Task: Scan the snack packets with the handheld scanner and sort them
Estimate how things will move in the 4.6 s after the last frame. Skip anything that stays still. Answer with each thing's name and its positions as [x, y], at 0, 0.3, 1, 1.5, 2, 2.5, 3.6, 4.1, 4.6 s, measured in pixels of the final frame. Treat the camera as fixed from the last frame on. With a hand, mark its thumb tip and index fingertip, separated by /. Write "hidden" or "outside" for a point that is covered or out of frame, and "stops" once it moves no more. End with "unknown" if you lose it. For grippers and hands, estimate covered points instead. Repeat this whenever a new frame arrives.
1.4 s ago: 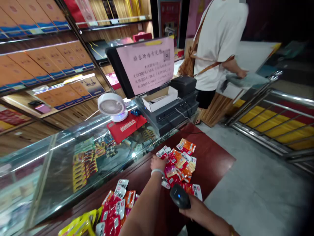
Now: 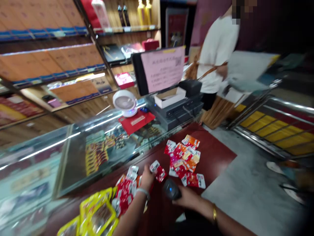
black handheld barcode scanner: [172, 189] [161, 196] [173, 193] [184, 191] [185, 195] [185, 198] [186, 196] [195, 200] [182, 189]
red and white snack packet: [158, 171] [142, 187] hidden hidden hidden hidden hidden hidden hidden
red and white snack packet: [176, 170] [176, 170] [176, 170] [176, 170] [157, 185] [144, 191] hidden hidden hidden
red and white snack packet: [197, 181] [197, 181] [197, 181] [197, 181] [197, 181] [197, 181] [197, 181] [194, 178] [164, 179]
left hand: [154, 172]/[151, 168] [141, 185]/[137, 180] [162, 177]/[158, 170] [168, 175]/[164, 170] [154, 195]/[150, 189] [175, 179]/[177, 169] [176, 178]/[175, 170] [188, 183]/[188, 176] [163, 182]/[162, 185]
right hand: [175, 204]/[171, 191] [163, 209]/[161, 199] [174, 207]/[172, 196] [185, 204]/[183, 194] unknown

